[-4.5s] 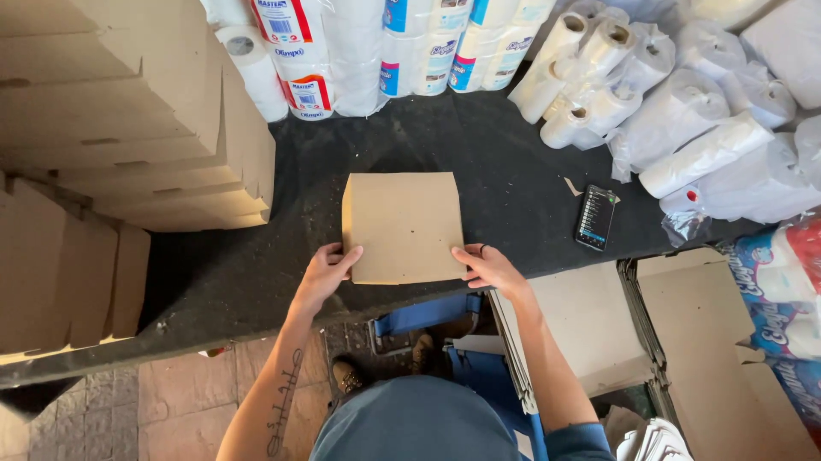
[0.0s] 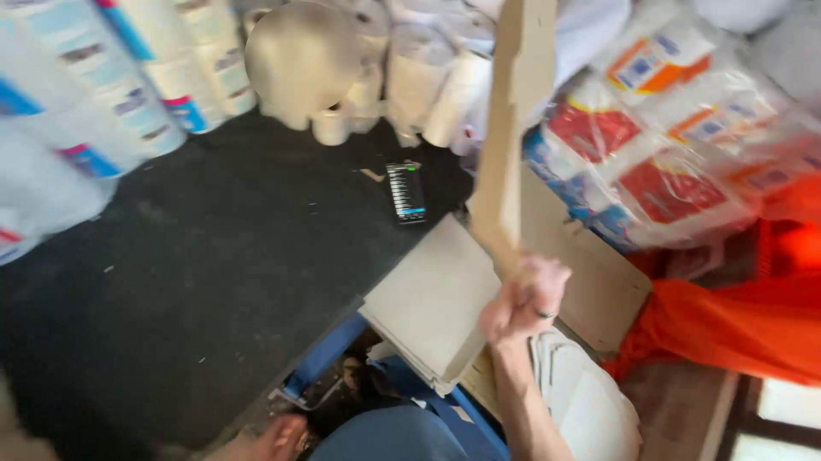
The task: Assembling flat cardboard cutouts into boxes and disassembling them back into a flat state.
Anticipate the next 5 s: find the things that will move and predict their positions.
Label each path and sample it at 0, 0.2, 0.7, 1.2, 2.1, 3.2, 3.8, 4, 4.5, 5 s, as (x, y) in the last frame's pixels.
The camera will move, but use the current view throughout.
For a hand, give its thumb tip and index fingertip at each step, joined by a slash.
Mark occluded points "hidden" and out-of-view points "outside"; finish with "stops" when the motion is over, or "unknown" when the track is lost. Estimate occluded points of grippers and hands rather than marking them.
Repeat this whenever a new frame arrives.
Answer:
brown cardboard box: (516, 115) (271, 209) (186, 321) (208, 304) (218, 265) (265, 258) (243, 259) (244, 260) (249, 254) (255, 262)
left hand: (300, 418)/(305, 420) (298, 416)/(303, 406) (257, 390)/(220, 371) (241, 354)/(201, 352) (274, 326)/(247, 318) (187, 413)/(178, 408) (191, 378)/(189, 375) (188, 384)/(181, 379) (213, 362)/(204, 360) (212, 397)/(210, 394)
right hand: (516, 277)/(512, 283) (318, 363)/(291, 353) (165, 421)/(143, 416) (297, 325)/(298, 320) (283, 322)/(281, 321) (235, 382)/(230, 364) (223, 356)/(223, 358) (225, 353)/(225, 357) (219, 362)/(219, 364) (251, 373)/(274, 361)

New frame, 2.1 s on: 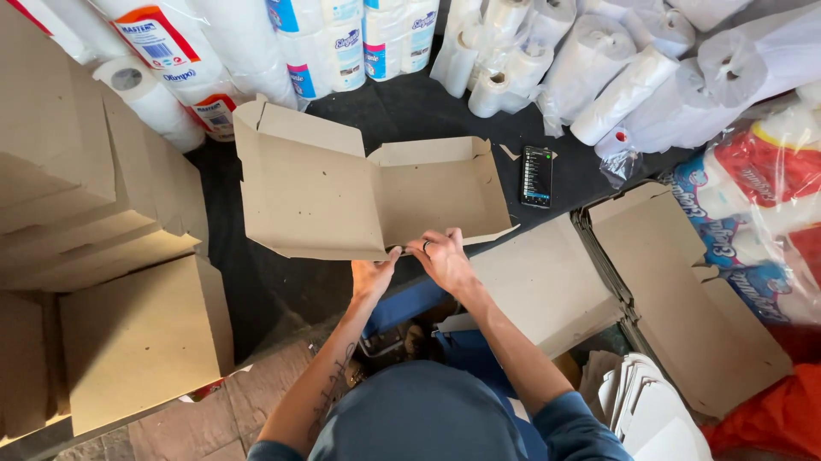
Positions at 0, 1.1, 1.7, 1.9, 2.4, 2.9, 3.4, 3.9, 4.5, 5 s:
brown cardboard box: (375, 190) (414, 193) (396, 190) (397, 190) (400, 187) (404, 195) (374, 207) (359, 192) (347, 193) (362, 195)
left hand: (398, 255)/(377, 243) (320, 295)/(316, 288) (330, 270)/(329, 267) (328, 273)/(324, 268) (343, 267)/(340, 262) (338, 292)/(337, 289) (365, 350)/(392, 305) (382, 267)/(379, 263) (390, 262)/(388, 259) (335, 266)/(339, 267)
right hand: (410, 252)/(408, 251) (363, 284)/(362, 269) (358, 262)/(356, 264) (360, 260)/(357, 264) (356, 264)/(354, 266) (376, 281)/(394, 281) (450, 269)/(446, 241) (428, 268)/(435, 245) (434, 266)/(431, 268) (482, 239)/(471, 240)

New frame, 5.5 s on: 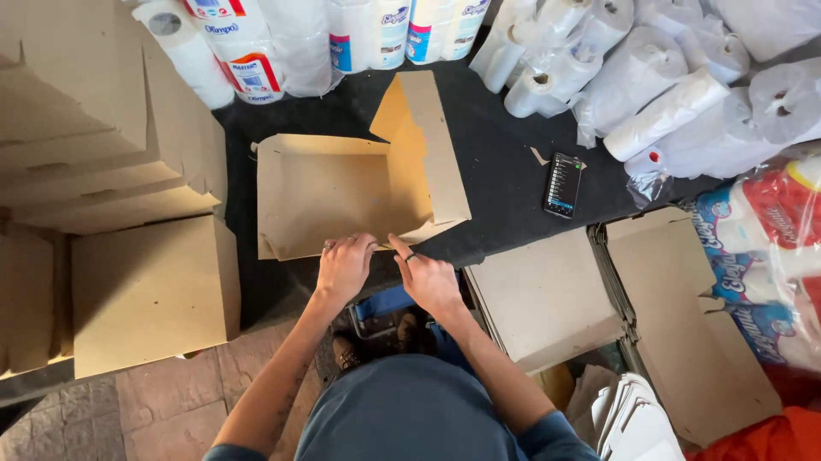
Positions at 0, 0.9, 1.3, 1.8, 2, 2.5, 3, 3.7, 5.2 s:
brown cardboard box: (366, 182) (372, 177) (345, 177) (349, 175) (353, 177) (346, 176) (371, 165) (381, 160) (373, 156)
left hand: (373, 247)/(371, 247) (368, 245)/(368, 242) (368, 246)/(369, 243) (373, 247)/(367, 244) (374, 245)/(368, 242) (362, 250)/(363, 242) (304, 272)/(315, 270) (395, 269)/(400, 263) (387, 258)/(391, 241)
right hand: (400, 258)/(395, 241) (392, 246)/(394, 245) (392, 256)/(390, 259) (396, 256)/(395, 260) (404, 256)/(399, 253) (397, 251)/(394, 251) (415, 227)/(419, 230) (409, 271)/(408, 261) (411, 253)/(410, 250)

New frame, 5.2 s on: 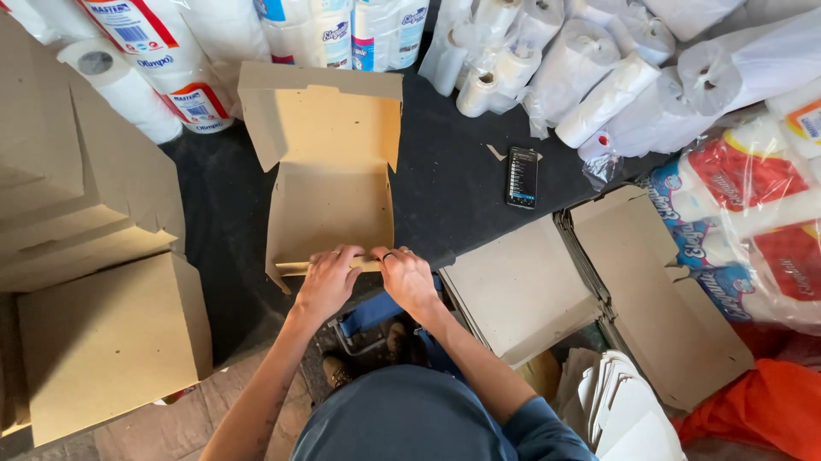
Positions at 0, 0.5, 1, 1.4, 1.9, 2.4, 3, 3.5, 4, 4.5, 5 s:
brown cardboard box: (330, 173) (328, 177) (328, 180) (331, 175) (337, 171) (341, 173) (350, 220) (345, 219) (342, 219) (271, 275) (89, 373)
left hand: (357, 273)/(359, 255) (315, 289)/(308, 281) (313, 285)/(309, 282) (329, 281)/(330, 276) (315, 287)/(313, 285) (314, 289)/(316, 287) (273, 272)/(292, 279) (309, 255)/(292, 267) (319, 269)/(300, 268) (241, 368)/(207, 328) (74, 460)/outside
right hand: (381, 264)/(379, 262) (385, 259)/(379, 254) (336, 275)/(341, 277) (343, 278)/(341, 274) (404, 178)/(430, 156) (405, 127)/(421, 111) (442, 229)/(435, 224) (410, 235)/(419, 239) (402, 249)/(412, 246) (349, 315)/(336, 270) (204, 363)/(222, 332)

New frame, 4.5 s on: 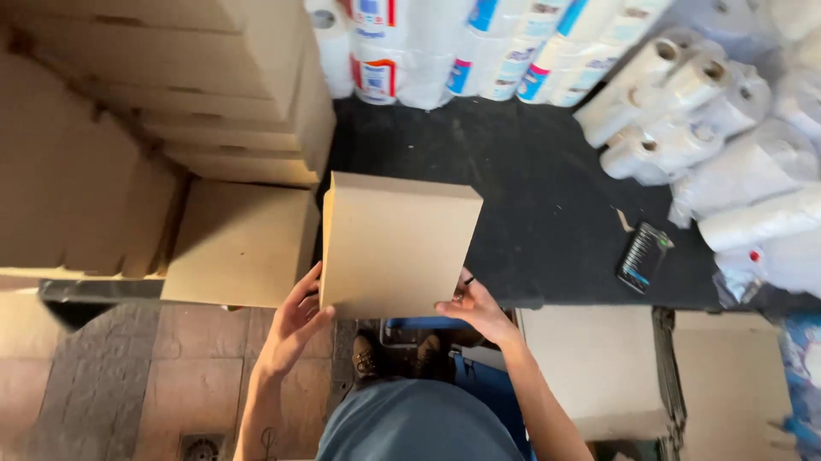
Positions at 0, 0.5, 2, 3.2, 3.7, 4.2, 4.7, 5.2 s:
brown cardboard box: (395, 246) (251, 257) hidden hidden (212, 244) stops
brown cardboard box: (731, 391) (731, 391) (776, 447) outside outside (466, 202) (451, 219) (451, 222)
left hand: (335, 313)/(321, 266) (190, 322)/(169, 327) unknown
right hand: (435, 310)/(439, 265) (308, 294)/(326, 274) (662, 406)/(668, 410) outside outside/(805, 366) (444, 267)/(433, 256) (441, 310)/(445, 261) (495, 276)/(492, 274)

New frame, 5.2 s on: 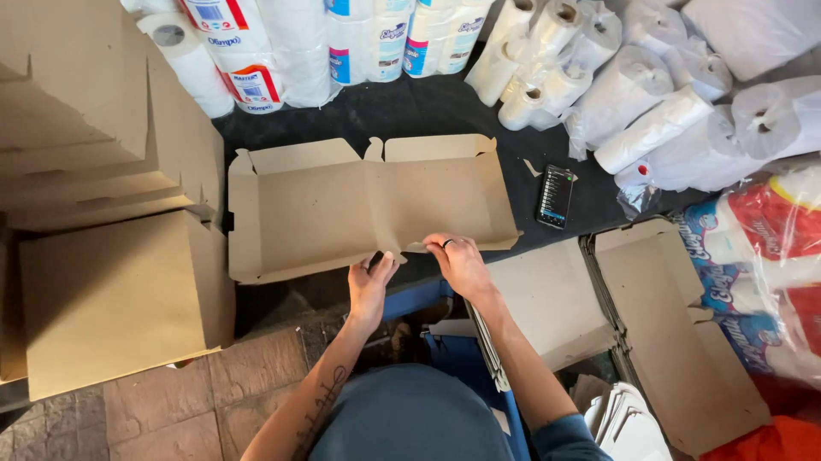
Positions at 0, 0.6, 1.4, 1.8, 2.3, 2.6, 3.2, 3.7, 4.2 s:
brown cardboard box: (372, 207) (378, 179) (412, 175) (411, 175) (398, 185) (404, 193) (390, 194) stops
left hand: (392, 249)/(368, 236) (404, 240)/(384, 227) (401, 245)/(387, 241) (401, 246)/(385, 242) (398, 257)/(333, 229) (347, 276)/(296, 256) (293, 298)/(294, 294) (310, 284)/(301, 280) (322, 281)/(321, 263)
right hand: (428, 247)/(425, 245) (427, 241)/(423, 227) (418, 243)/(420, 223) (423, 247)/(427, 218) (452, 241)/(440, 242) (451, 242)/(447, 241) (348, 273)/(348, 272) (338, 271)/(351, 278) (340, 272)/(355, 281)

